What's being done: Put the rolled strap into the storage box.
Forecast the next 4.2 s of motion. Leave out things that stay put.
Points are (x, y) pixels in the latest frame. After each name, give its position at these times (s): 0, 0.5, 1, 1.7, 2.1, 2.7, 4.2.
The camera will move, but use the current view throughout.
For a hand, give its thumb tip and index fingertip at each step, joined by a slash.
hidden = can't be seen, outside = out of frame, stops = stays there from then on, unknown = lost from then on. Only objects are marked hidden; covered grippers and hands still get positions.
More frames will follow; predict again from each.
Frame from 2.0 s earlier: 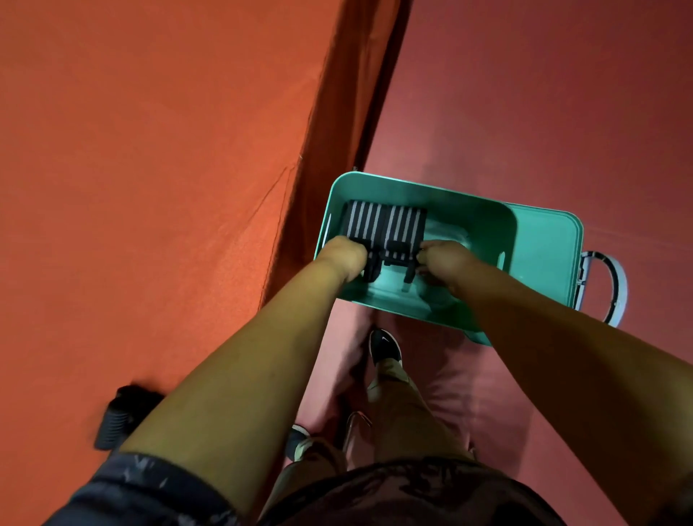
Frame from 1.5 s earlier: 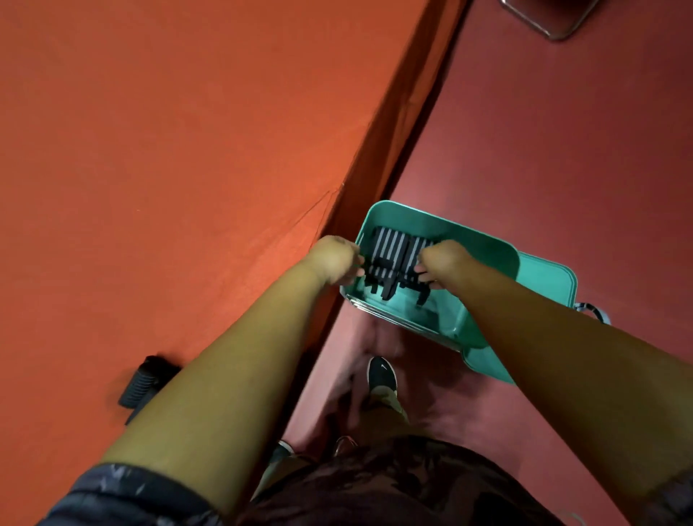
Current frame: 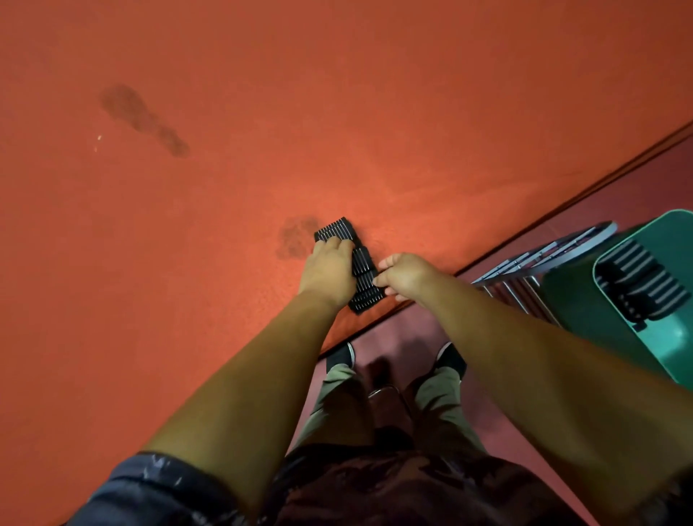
rolled black striped strap: (358, 260) (345, 256) (329, 260) (354, 250) (462, 226) (673, 251) outside
rolled black striped strap: (367, 283) (362, 280) (361, 280) (409, 259) (522, 249) outside outside
left hand: (348, 274)/(347, 252) (339, 275)/(335, 257) (333, 280)/(326, 245) (372, 247)/(349, 246) (472, 228)/(458, 201) (661, 257)/(656, 238) (689, 324)/outside
right hand: (375, 281)/(376, 269) (363, 280)/(371, 268) (359, 283)/(371, 263) (407, 251)/(417, 254) (519, 247)/(530, 246) outside outside

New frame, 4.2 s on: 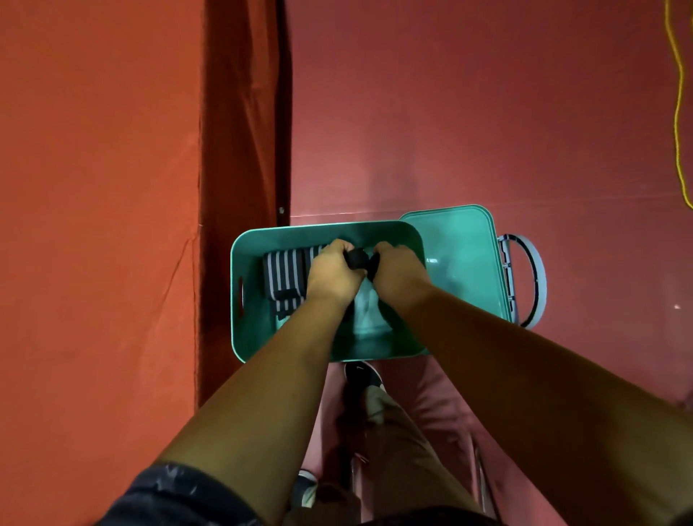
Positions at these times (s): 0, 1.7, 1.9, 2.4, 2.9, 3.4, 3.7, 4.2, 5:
rolled black striped strap: hidden hidden hidden outside outside outside outside (50, 487) (352, 310)
rolled black striped strap: hidden hidden hidden outside outside outside outside (128, 441) (388, 308)
left hand: (360, 273)/(355, 257) outside outside outside outside outside outside (79, 486)/(43, 468) (351, 315)/(346, 299)
right hand: (381, 271)/(379, 259) (150, 468)/(166, 473) outside outside outside outside outside (135, 451)/(144, 398) (396, 311)/(383, 260)

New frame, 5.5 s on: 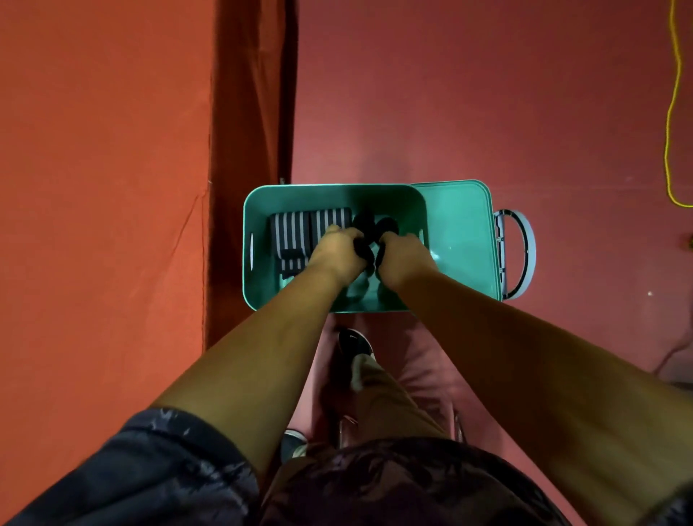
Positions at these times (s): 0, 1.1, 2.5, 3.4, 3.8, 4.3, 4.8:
rolled black striped strap: (153, 491) (153, 491) (153, 491) (148, 478) (159, 475) (143, 460) (191, 318)
rolled black striped strap: (175, 494) (175, 494) (175, 494) (176, 489) (179, 492) (181, 459) (245, 322)
left hand: (361, 256)/(361, 236) (369, 252)/(356, 237) outside outside/(123, 501) (147, 509)/(134, 500) (147, 489)/(125, 470) (191, 342)/(172, 333)
right hand: (388, 259)/(385, 246) (387, 256)/(388, 234) (88, 460)/(102, 468) (162, 504)/(169, 472) (178, 512)/(168, 491) (177, 475)/(175, 450) (242, 313)/(238, 308)

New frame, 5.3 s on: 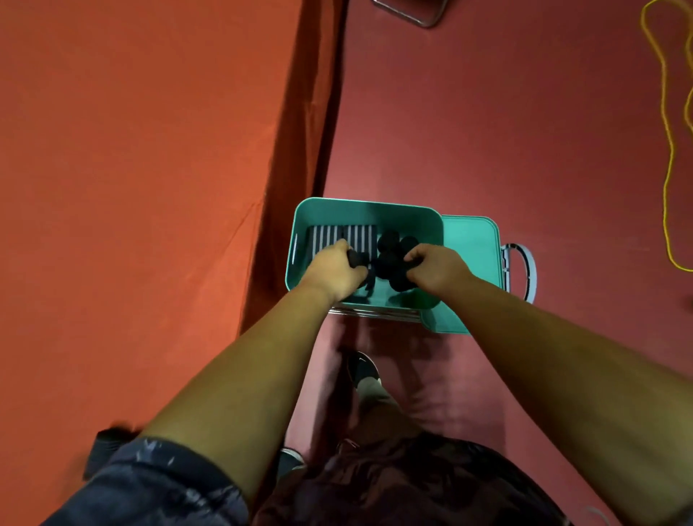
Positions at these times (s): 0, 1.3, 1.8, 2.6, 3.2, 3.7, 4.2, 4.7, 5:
rolled black striped strap: (360, 264) (384, 288) hidden hidden hidden hidden hidden hidden hidden
rolled black striped strap: (105, 450) (105, 450) (105, 450) (105, 450) (106, 444) (120, 449) (134, 451) (191, 350) (258, 284)
rolled black striped strap: (138, 449) (138, 449) (138, 449) (138, 449) (135, 453) (143, 460) (165, 450) (229, 341) (301, 279)
left hand: (361, 270)/(350, 261) (372, 287)/(373, 282) (308, 274)/(312, 276) (103, 470)/(113, 464) (89, 482)/(93, 460) (118, 469)/(108, 449) (143, 466)/(121, 457) (199, 352)/(183, 340) (263, 287)/(260, 275)
right hand: (412, 276)/(404, 264) (411, 280)/(403, 269) (369, 258)/(376, 271) (177, 392)/(185, 394) (131, 460)/(141, 432) (150, 468)/(139, 439) (166, 455)/(165, 433) (229, 346)/(224, 331) (299, 283)/(301, 269)

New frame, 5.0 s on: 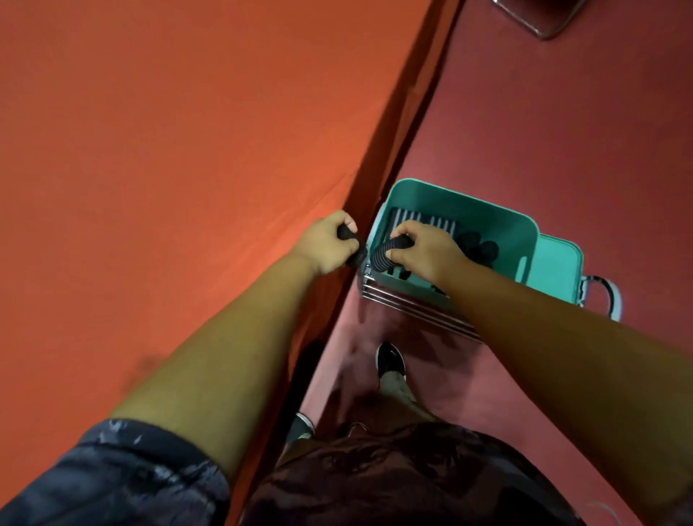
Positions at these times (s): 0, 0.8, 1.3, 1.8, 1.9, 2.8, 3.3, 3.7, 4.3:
rolled black striped strap: (351, 245) (407, 255) (401, 269) (397, 267) (397, 267) hidden hidden hidden hidden
rolled black striped strap: (391, 252) (431, 270) (423, 279) stops
teal box lid: (550, 277) (550, 277) (550, 277) (550, 277) (550, 277) (550, 277) (543, 286) (544, 289) (555, 193)
left hand: (355, 249)/(354, 238) (401, 268)/(398, 246) (392, 274)/(389, 258) (401, 245)/(395, 246) (408, 237)/(402, 239) (561, 275)/(570, 278) (540, 264)/(554, 270) (541, 252)/(556, 258) (525, 166)/(514, 192)
right hand: (387, 255)/(392, 242) (437, 276)/(431, 261) (427, 276)/(419, 266) (450, 257)/(449, 263) (464, 245)/(464, 258) (587, 304)/(578, 303) (556, 307)/(553, 301) (561, 303)/(567, 307) (583, 225)/(571, 218)

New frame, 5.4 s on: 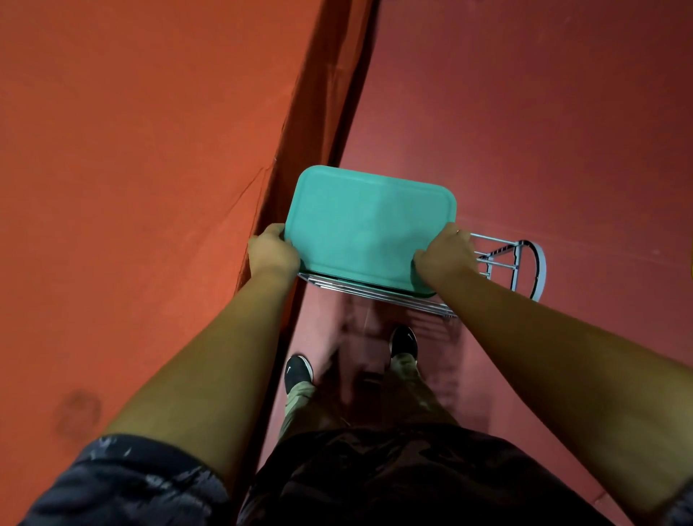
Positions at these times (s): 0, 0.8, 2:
left hand: (284, 243)/(285, 229) (279, 256)/(288, 233) (314, 254)/(299, 209)
right hand: (425, 252)/(448, 238) (427, 246)/(456, 246) (414, 257)/(441, 221)

